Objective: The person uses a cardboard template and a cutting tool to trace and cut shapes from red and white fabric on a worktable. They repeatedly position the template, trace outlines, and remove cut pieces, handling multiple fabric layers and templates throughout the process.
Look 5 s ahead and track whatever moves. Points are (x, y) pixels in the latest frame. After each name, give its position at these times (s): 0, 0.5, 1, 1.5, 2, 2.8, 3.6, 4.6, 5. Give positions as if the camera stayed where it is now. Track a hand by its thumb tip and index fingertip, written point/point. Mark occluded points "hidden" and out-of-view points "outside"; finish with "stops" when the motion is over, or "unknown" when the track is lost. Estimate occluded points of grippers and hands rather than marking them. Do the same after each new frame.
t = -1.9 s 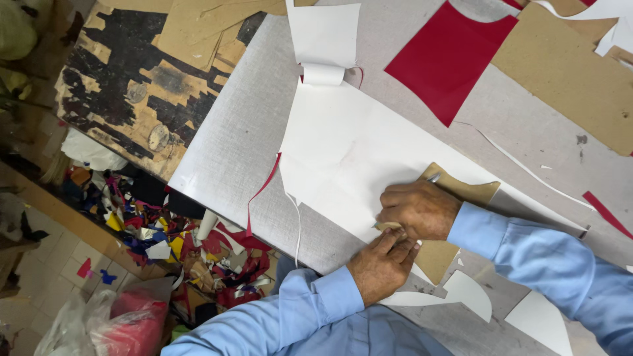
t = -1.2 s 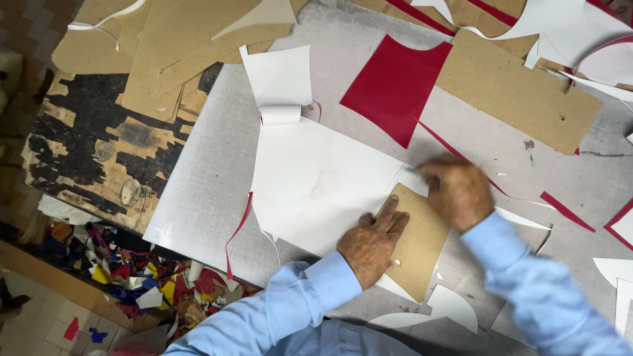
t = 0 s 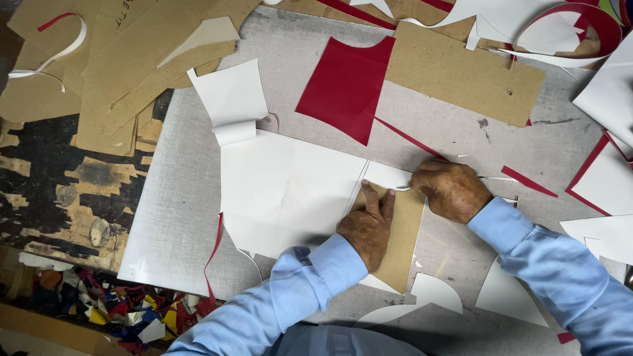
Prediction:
teal cutting knife: (405, 189) (426, 173) (436, 196) (433, 194) (418, 322) hidden (419, 220) (494, 300) (594, 286)
small flared cardboard template: (393, 235) (394, 228) (399, 240) (397, 253) (392, 244) (396, 240) (303, 236) stops
white cut fabric panel: hidden hidden hidden hidden hidden hidden (369, 226) (423, 329) (490, 281)
left hand: (366, 234)/(388, 190) (372, 238)/(407, 184) (376, 244)/(420, 187) (373, 257)/(427, 191) (353, 243)/(423, 190) (371, 220)/(424, 187) (270, 244)/(296, 243) (379, 239)/(419, 176) (357, 275)/(356, 281)
right hand: (424, 190)/(416, 189) (443, 169)/(437, 168) (435, 204)/(443, 189) (432, 196)/(437, 187) (420, 338)/(412, 315) (409, 299)/(400, 284) (389, 223)/(415, 212) (450, 288)/(448, 269) (535, 257)/(538, 249)

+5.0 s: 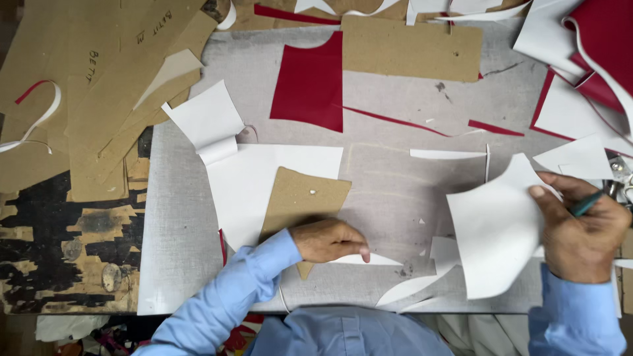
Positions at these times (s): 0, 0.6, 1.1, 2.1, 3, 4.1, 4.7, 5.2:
teal cutting knife: (586, 205) (532, 195) (481, 154) (457, 326) (629, 159) outside (348, 152) (455, 159)
large white fabric sheet: (245, 188) (245, 188) (245, 188) (245, 188) (245, 188) (245, 188) (256, 194) (353, 197)
white cut fabric panel: (494, 229) (437, 247) (392, 185) (421, 139) outside stops
red cut fabric panel: (310, 84) (313, 84) (376, 111) (379, 117) outside stops
long thin red fabric strip: (396, 121) (396, 121) (396, 121) (410, 321) hidden hidden hidden hidden
tapered red fabric scrap: (494, 129) (494, 129) (494, 129) (494, 129) (494, 129) outside hidden hidden
arrow-shaped white fabric scrap: (579, 158) (579, 158) (579, 158) (579, 158) (612, 178) hidden hidden hidden
rounded white fabric scrap: (444, 252) (444, 252) (444, 252) (444, 252) (479, 275) hidden hidden hidden
left hand: (370, 254)/(370, 262) (300, 89)/(274, 69) (354, 142)/(358, 131) (428, 152)/(427, 138) (437, 297)/(453, 244) outside (275, 246)/(254, 207) (366, 277)/(363, 235)
right hand: (527, 194)/(528, 187) (491, 191)/(493, 188) (445, 147)/(450, 140) (438, 318)/(438, 301) (606, 166)/(613, 146) outside (334, 167)/(339, 140) (440, 170)/(447, 155)

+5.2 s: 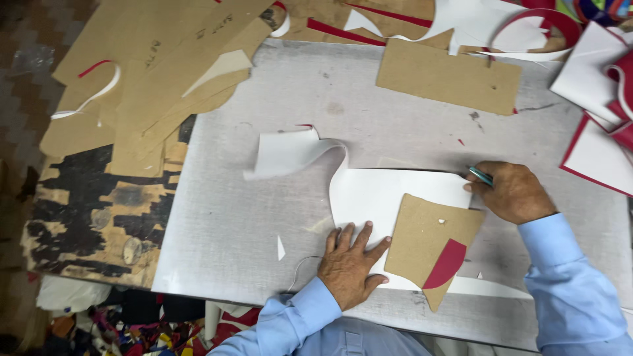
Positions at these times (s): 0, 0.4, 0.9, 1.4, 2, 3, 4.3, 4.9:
teal cutting knife: (481, 176) (470, 242) hidden hidden (467, 280) (470, 269) outside outside
small flared cardboard template: (432, 244) (431, 263) (227, 78) (194, 72) (194, 72) (194, 72) hidden hidden
large white fabric sheet: (376, 203) (390, 207) (397, 218) (390, 219) (402, 215) (403, 214) (428, 203) (469, 201)
curved red fabric scrap: (446, 264) (452, 273) (443, 248) hidden hidden hidden hidden hidden
left hand: (385, 280)/(386, 239) (414, 273)/(397, 216) (198, 113)/(221, 97) (316, 197)/(294, 151) (316, 111)/(326, 92) (346, 136)/(338, 106) (487, 285)/(492, 244) outside
right hand: (465, 186)/(472, 172) (461, 260)/(464, 236) (458, 233)/(463, 232) (447, 254)/(458, 255) (449, 277)/(461, 263) (446, 265)/(449, 252) outside outside

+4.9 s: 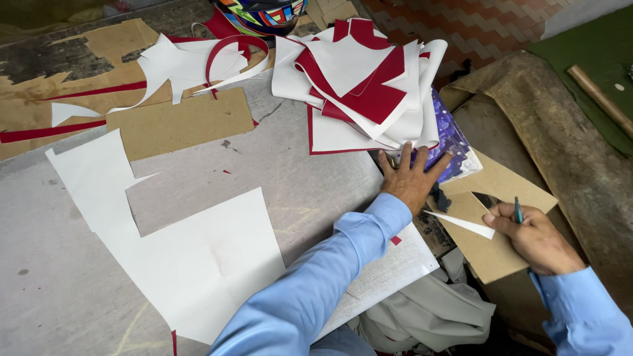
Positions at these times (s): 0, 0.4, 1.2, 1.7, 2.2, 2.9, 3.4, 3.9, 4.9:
teal cutting knife: (517, 212) (544, 297) (573, 337) outside (569, 343) outside outside (312, 241) (285, 272)
long cardboard strip template: (485, 242) (499, 301) (498, 301) (491, 309) (498, 282) (563, 355) (435, 277) (99, 310) outside
curved cardboard template: (504, 188) (504, 188) (540, 224) (564, 192) (546, 190) (497, 226) (463, 211) stops
left hand: (414, 193)/(448, 155) (416, 187)/(445, 155) (449, 201)/(510, 186) (455, 189)/(520, 167) (454, 190)/(520, 163) (450, 200)/(503, 181) (249, 116)/(328, 157) outside outside/(101, 353)
right hand: (490, 219)/(485, 226) (519, 292)/(520, 299) (540, 330)/(538, 336) (534, 351)/outside (539, 323)/(543, 340) outside (545, 351)/outside (291, 260)/(304, 236) (272, 293)/(269, 265)

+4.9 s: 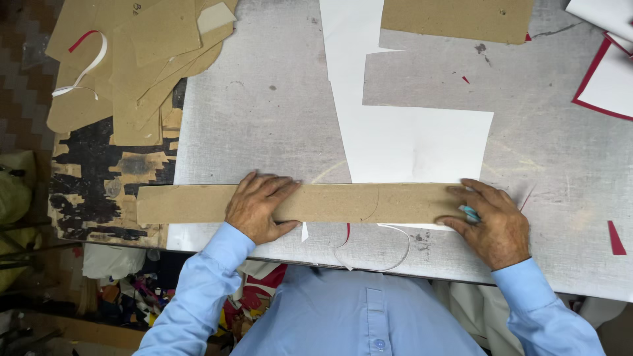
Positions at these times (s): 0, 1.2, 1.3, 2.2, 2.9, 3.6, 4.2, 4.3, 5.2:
teal cutting knife: (469, 213) (480, 242) (478, 240) (451, 135) (501, 184) (495, 235) (500, 244) (499, 244) (380, 200)
large white fabric sheet: (410, 153) (410, 153) (410, 153) (411, 176) (452, 141) stops
long cardboard strip template: (312, 203) (311, 199) (310, 202) (262, 138) (291, 130) (332, 169) (340, 171) (338, 171) (343, 169)
left hand: (300, 226)/(303, 181) (311, 223)/(317, 200) (310, 225)/(316, 201) (261, 164)/(250, 139) (267, 164)/(265, 133) (328, 191)/(341, 170) (337, 192)/(353, 173) (338, 192)/(353, 173) (384, 180)/(399, 174)
right hand: (443, 222)/(456, 196) (459, 237)/(477, 217) (459, 238)/(477, 219) (434, 156)/(452, 124) (475, 188)/(479, 192) (477, 232)/(487, 212) (488, 237)/(496, 227) (489, 236)/(498, 226) (398, 208)/(384, 197)

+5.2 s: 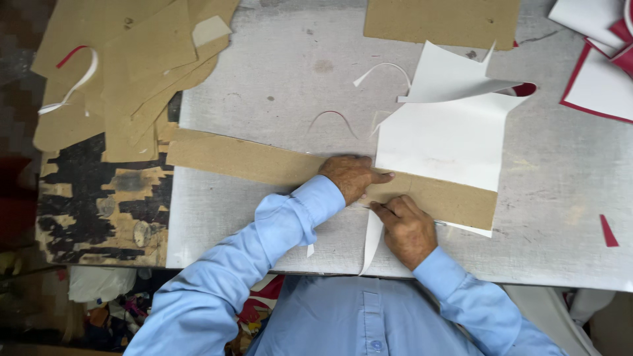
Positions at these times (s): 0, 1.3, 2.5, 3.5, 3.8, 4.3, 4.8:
teal cutting knife: (370, 207) hidden (544, 125) (491, 200) (533, 180) (370, 135) (539, 167)
large white fabric sheet: (443, 136) (443, 136) (445, 116) (453, 106) stops
long cardboard strip template: (331, 176) (326, 180) (321, 160) (329, 146) (333, 152) (323, 149) (321, 153)
left hand: (374, 185)/(390, 178) (369, 210)/(373, 198) (352, 168)/(369, 154) (368, 185)/(384, 138) (371, 185)/(379, 158) (367, 184)/(373, 159) (365, 181)/(377, 148)
right hand: (389, 214)/(374, 204) (489, 203)/(475, 190) (494, 127)/(502, 119) (477, 198)/(489, 183) (502, 185)/(506, 177) (386, 143)/(375, 135) (548, 176)/(546, 166)

